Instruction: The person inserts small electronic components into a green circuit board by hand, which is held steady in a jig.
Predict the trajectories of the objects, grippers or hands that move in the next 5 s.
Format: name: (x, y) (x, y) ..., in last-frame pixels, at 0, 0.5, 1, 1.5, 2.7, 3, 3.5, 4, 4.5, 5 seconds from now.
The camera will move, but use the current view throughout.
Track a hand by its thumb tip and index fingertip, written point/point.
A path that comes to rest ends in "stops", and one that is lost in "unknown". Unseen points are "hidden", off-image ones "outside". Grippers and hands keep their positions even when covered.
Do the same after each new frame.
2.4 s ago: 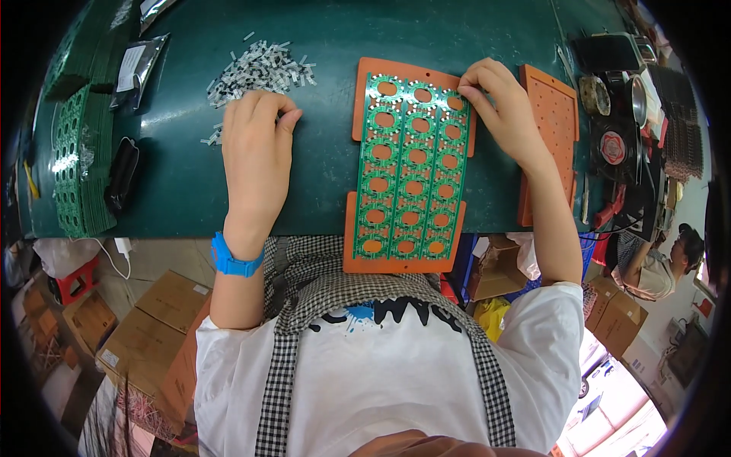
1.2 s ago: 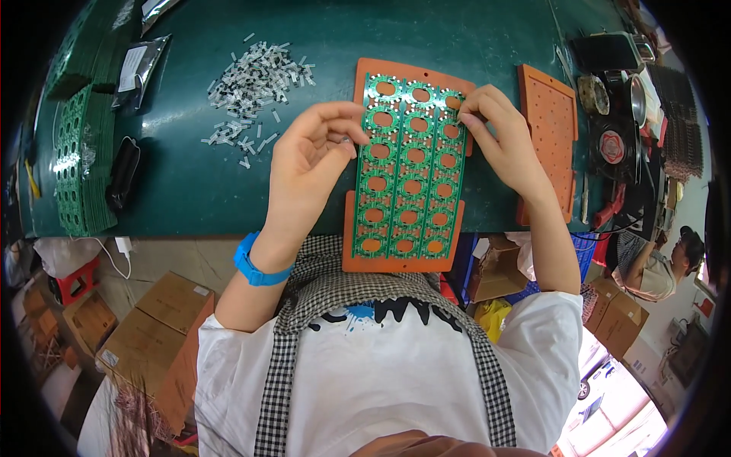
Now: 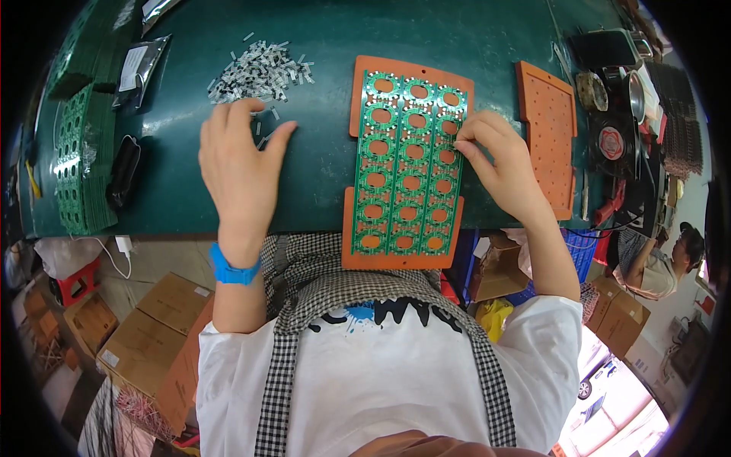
small electronic component: hidden hidden hidden hidden hidden hidden (425, 226) (441, 197) stops
left hand: (286, 126)/(268, 110) (255, 123)/(243, 122) (261, 120)/(257, 110) (406, 196)/(405, 147) (277, 124)/(272, 114) (332, 156)/(332, 139) (422, 232)/(434, 199) (391, 207)/(397, 192) (395, 213)/(406, 192) (398, 218)/(410, 192)
right hand: (459, 146)/(461, 141) (455, 148)/(455, 137) (456, 156)/(461, 142) (449, 170)/(451, 155) (454, 172)/(458, 169) (452, 182)/(456, 173) (428, 235)/(431, 223) (452, 200)/(453, 195) stops

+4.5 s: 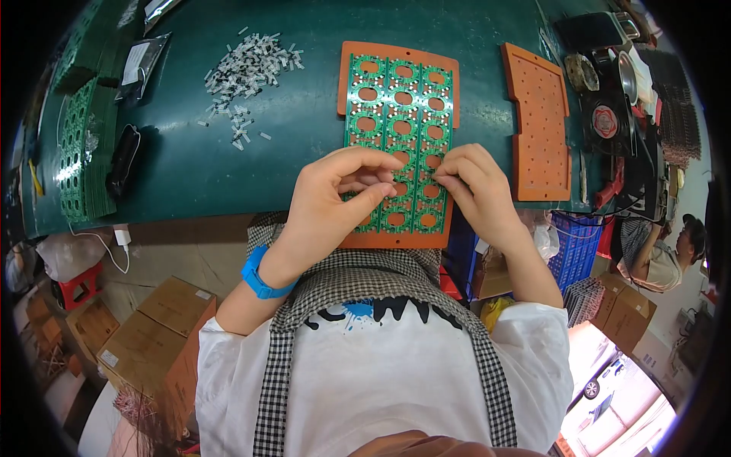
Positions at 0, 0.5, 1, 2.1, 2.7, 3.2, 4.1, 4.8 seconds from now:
orange jig base: (397, 144) (397, 144) (397, 144) (397, 144) (397, 144) (397, 144) (397, 144) (411, 135)
small electronic component: hidden hidden hidden hidden hidden (424, 222) (430, 208) hidden
right hand: (444, 179)/(446, 173) (441, 182)/(443, 174) (438, 193)/(444, 176) (442, 182)/(446, 174) (440, 192)/(441, 180) (429, 226)/(435, 215) (438, 217)/(439, 212) (513, 122)/(543, 99)

